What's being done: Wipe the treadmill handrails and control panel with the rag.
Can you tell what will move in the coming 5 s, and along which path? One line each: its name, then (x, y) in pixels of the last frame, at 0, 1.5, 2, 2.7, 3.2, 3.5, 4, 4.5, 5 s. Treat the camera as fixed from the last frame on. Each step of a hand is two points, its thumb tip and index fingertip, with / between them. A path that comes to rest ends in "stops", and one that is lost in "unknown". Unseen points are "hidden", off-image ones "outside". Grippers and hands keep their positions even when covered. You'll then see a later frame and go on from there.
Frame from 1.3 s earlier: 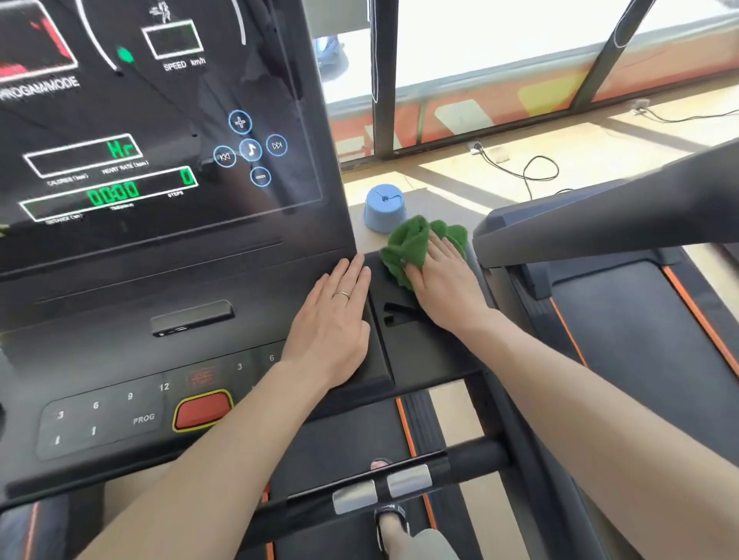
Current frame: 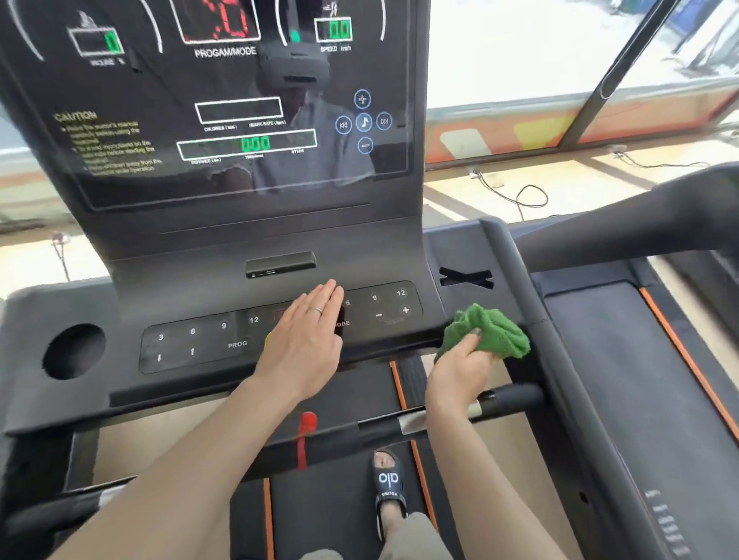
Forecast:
green rag: (485, 333) (81, 367) (52, 397) (69, 276) (79, 341) (64, 362) (55, 349) stops
left hand: (331, 324)/(336, 279) (19, 410)/outside (13, 453)/outside (49, 381)/outside (50, 387)/outside (48, 388)/outside (40, 397)/outside (43, 388)/outside (39, 395)/outside
right hand: (483, 326)/(470, 330) (88, 357)/(77, 368) (55, 427)/(61, 373) (100, 285)/(73, 253) (98, 378)/(81, 341) (77, 334)/(61, 318) (16, 373)/(46, 362) (22, 359)/(56, 357) (29, 378)/(45, 356)

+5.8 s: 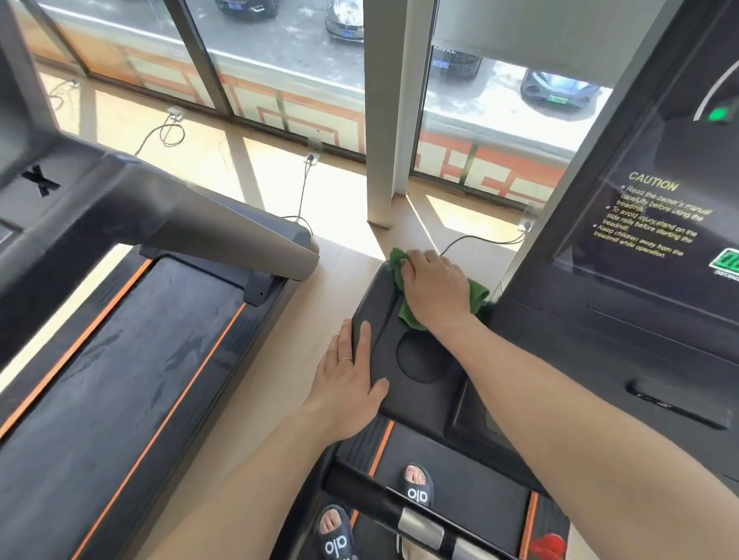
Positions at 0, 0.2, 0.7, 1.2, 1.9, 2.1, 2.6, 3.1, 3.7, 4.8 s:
green rag: (433, 291) (415, 338) (408, 277) (393, 306) (365, 310) (356, 378) (391, 340) (355, 408) (309, 447) (288, 432)
left hand: (383, 373)/(361, 318) (382, 372)/(362, 319) (383, 373)/(363, 317) (347, 357)/(344, 331) (318, 384)/(331, 407) (314, 391)/(332, 401) (311, 385)/(318, 387) (281, 384)/(306, 398) (294, 420)/(305, 417) (194, 547)/(226, 555)
right hand: (409, 260)/(410, 259) (387, 338)/(385, 312) (415, 244)/(416, 249) (364, 296)/(357, 297) (371, 302)/(370, 290) (339, 369)/(340, 357) (388, 338)/(392, 316) (309, 424)/(302, 411) (311, 453)/(306, 415) (295, 424)/(302, 419)

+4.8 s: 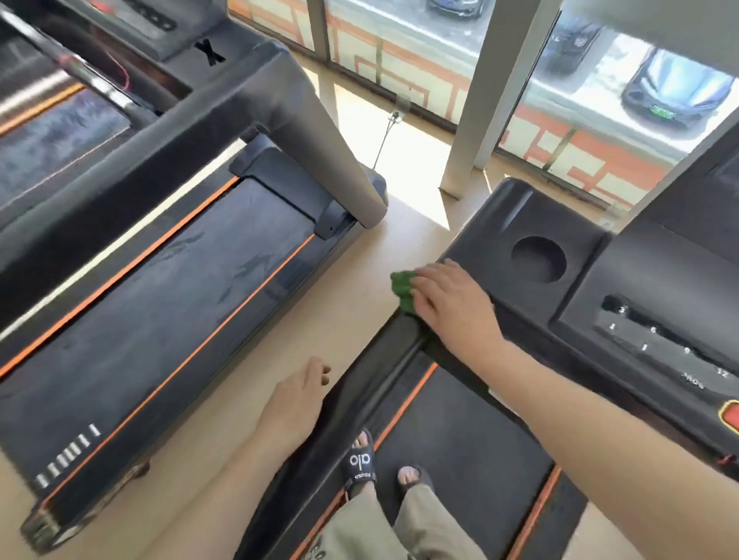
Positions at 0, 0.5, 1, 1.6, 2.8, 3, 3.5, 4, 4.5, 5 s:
green rag: (406, 291) (342, 379) (380, 359) (364, 371) (244, 493) outside (243, 511) (306, 498) (295, 521) (360, 431)
left hand: (313, 360)/(331, 379) (311, 389)/(318, 410) (312, 385)/(320, 417) (300, 384)/(316, 406) outside outside (128, 551)/(170, 520) (244, 471)/(252, 497) (253, 456)/(260, 496) (256, 457)/(263, 502)
right hand: (417, 283)/(418, 285) (349, 368)/(355, 370) (365, 346)/(366, 361) (361, 354)/(357, 369) (253, 483)/(262, 483) outside (236, 517)/(249, 496) (327, 500)/(341, 467) (331, 494)/(300, 488) (377, 440)/(378, 414)

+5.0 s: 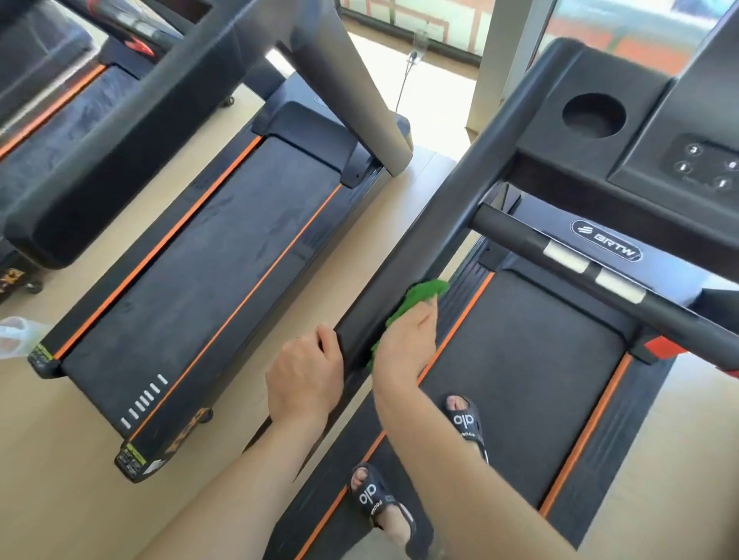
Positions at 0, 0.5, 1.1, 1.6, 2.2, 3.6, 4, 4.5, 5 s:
green rag: (413, 303) (450, 264) (436, 298) (306, 480) (319, 404) (307, 366) (301, 398) (359, 332) (395, 271)
left hand: (318, 323)/(328, 363) (369, 270)/(375, 301) (368, 268)/(373, 302) (272, 388)/(298, 382) (261, 411)/(294, 432) (215, 418)/(261, 426) (239, 382)/(284, 394) (276, 385)/(294, 410) (273, 387)/(292, 409)
right hand: (432, 305)/(429, 290) (469, 236)/(454, 239) (443, 274)/(429, 269) (323, 422)/(292, 424) (331, 420)/(355, 391) (271, 378)/(293, 362) (262, 409)/(277, 416) (329, 326)/(333, 340) (377, 251)/(383, 269)

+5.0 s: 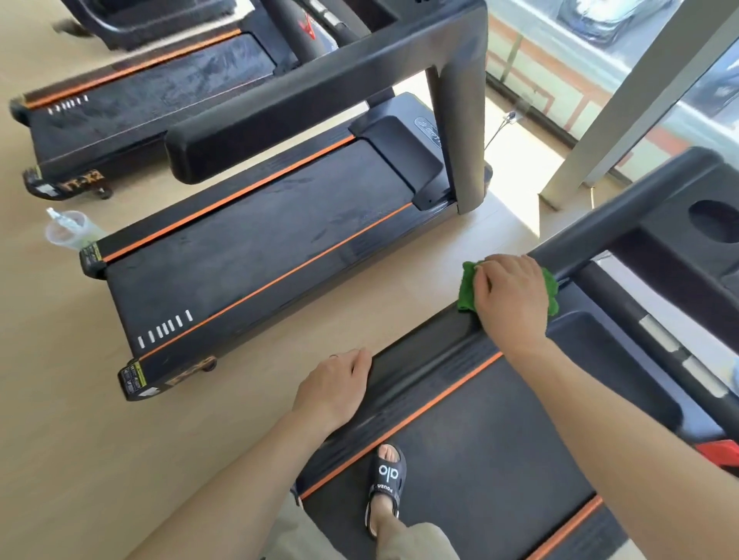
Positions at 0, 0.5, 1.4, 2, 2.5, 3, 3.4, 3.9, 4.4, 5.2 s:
green rag: (502, 289) (356, 382) (189, 272) (243, 212) (183, 126) (182, 117) (238, 91) (221, 102) (197, 108) (222, 99)
left hand: (361, 348)/(365, 374) (294, 312)/(322, 349) (176, 217)/(191, 224) (206, 162)/(203, 167) (165, 120)/(180, 119) (178, 115)/(184, 125) (180, 115)/(185, 126) (180, 87)/(189, 115) (167, 77)/(179, 111) (164, 74)/(182, 110)
right hand: (493, 266)/(488, 284) (315, 359)/(322, 383) (186, 231)/(166, 241) (250, 197)/(236, 199) (182, 146)/(188, 122) (185, 106)/(191, 108) (246, 73)/(246, 83) (225, 88)/(229, 94) (188, 118)/(189, 118) (219, 111)/(229, 93)

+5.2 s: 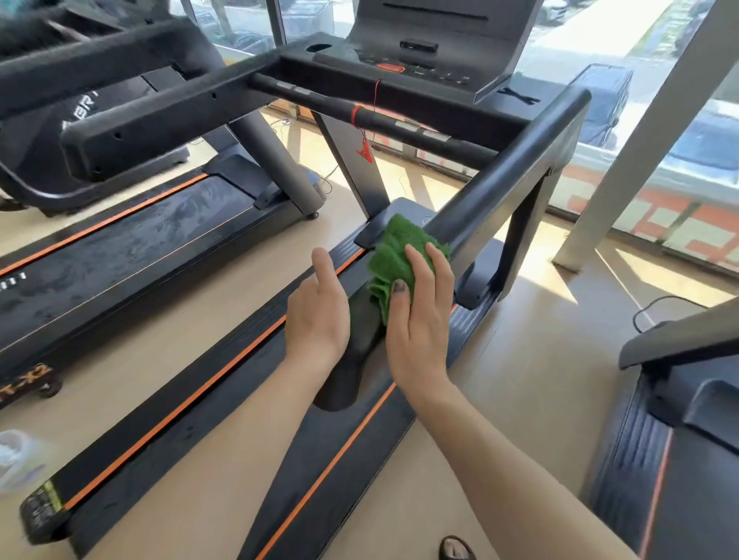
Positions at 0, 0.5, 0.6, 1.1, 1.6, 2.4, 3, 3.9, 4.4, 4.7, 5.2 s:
green rag: (401, 260) (411, 303) (413, 311) (363, 388) (423, 318) (482, 223) (549, 155) (495, 160) (527, 123) (536, 145) (582, 105)
left hand: (315, 246)/(341, 295) (324, 248)/(351, 298) (323, 251)/(345, 296) (323, 255)/(346, 295) (327, 249)/(350, 295) (434, 193)/(437, 215) (452, 170)/(462, 183) (458, 164)/(459, 178) (478, 161)/(473, 181) (513, 109)/(497, 129) (545, 101)/(531, 124)

